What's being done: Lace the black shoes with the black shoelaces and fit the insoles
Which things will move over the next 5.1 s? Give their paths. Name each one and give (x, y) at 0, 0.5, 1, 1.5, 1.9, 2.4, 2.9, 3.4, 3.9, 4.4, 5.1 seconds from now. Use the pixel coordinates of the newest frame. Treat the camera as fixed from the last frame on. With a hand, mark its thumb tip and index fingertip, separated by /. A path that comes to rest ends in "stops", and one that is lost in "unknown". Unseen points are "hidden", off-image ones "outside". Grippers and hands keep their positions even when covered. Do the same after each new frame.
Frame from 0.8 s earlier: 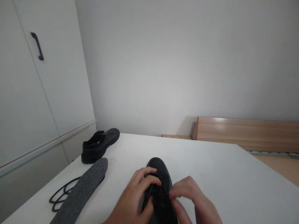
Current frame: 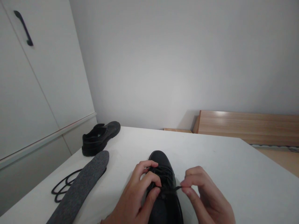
black shoelace: (169, 184) (163, 177) (163, 179) (166, 180) (166, 180) (166, 181) (165, 182) (163, 177) (162, 176) (164, 170) (162, 175)
left hand: (155, 187)/(160, 191) (141, 167)/(149, 190) (151, 176)/(152, 183) (151, 168)/(145, 172) (150, 173)/(147, 174) (151, 172)/(147, 185) (150, 173)/(150, 179) (151, 174)/(153, 178) (150, 171)/(146, 167) (141, 161)/(138, 162) (150, 168)/(153, 169)
right hand: (187, 186)/(184, 189) (181, 172)/(179, 178) (177, 179)/(175, 186) (182, 170)/(183, 176) (185, 173)/(186, 180) (204, 185)/(193, 176) (201, 172)/(195, 164) (175, 177)/(172, 181) (178, 174)/(178, 173) (204, 164)/(200, 161) (175, 172)/(173, 174)

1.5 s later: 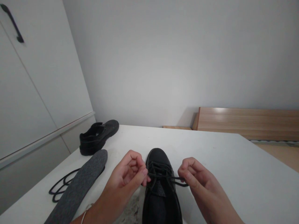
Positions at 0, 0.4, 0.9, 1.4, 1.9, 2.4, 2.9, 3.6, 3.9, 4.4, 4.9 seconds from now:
black shoelace: (164, 177) (164, 177) (163, 179) (163, 179) (161, 174) (160, 173) (162, 168) (160, 172) (160, 172) (161, 171) (163, 163)
left hand: (148, 166)/(142, 170) (147, 171)/(145, 172) (148, 170)/(144, 183) (148, 171)/(148, 177) (149, 172)/(150, 176) (147, 169)/(144, 165) (138, 159)/(136, 161) (148, 166)/(151, 166) (148, 167)/(150, 169) (146, 161)/(143, 165) (134, 163)/(142, 155)
right hand: (180, 167)/(181, 173) (182, 170)/(184, 177) (202, 182)/(190, 173) (199, 169)/(193, 161) (173, 174)/(170, 178) (176, 171)/(176, 170) (202, 161)/(198, 158) (173, 169)/(171, 171) (171, 167)/(170, 172) (181, 163)/(183, 160) (203, 158)/(208, 158)

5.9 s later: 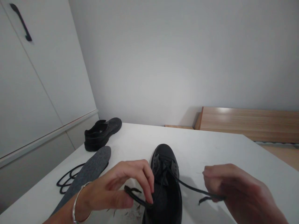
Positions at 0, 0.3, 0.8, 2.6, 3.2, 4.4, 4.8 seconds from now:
black shoe: (166, 185) (166, 185) (166, 185) (166, 185) (164, 196) (164, 179) (163, 177)
black shoelace: (167, 172) (165, 174) (167, 169) (134, 182) (101, 180) (92, 173) (92, 173)
left hand: (135, 200)/(149, 203) (142, 156)/(149, 187) (163, 158)/(167, 155) (127, 151)/(125, 163) (107, 163)/(112, 162) (166, 160)/(166, 168) (165, 163)/(166, 169)
right hand: (237, 178)/(209, 177) (184, 160)/(178, 159) (175, 154)/(171, 157) (199, 197)/(195, 201) (173, 182)/(169, 169) (175, 211)/(165, 204) (173, 198)/(160, 191)

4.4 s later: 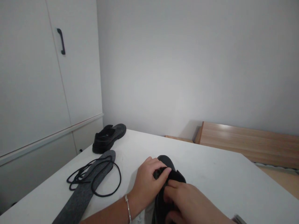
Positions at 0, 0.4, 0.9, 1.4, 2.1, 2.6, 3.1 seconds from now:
black shoe: (166, 185) (165, 183) (160, 202) (164, 190) (167, 179) (152, 156) (139, 138)
gray insole: hidden hidden (180, 182) (96, 178) (87, 189) stops
left hand: (168, 168)/(168, 175) (167, 170)/(167, 176) (157, 161)/(165, 167) unknown
right hand: (174, 216)/(165, 209) (172, 203)/(161, 198) (179, 163)/(180, 171) (93, 181)/(99, 174) outside/(115, 212) unknown

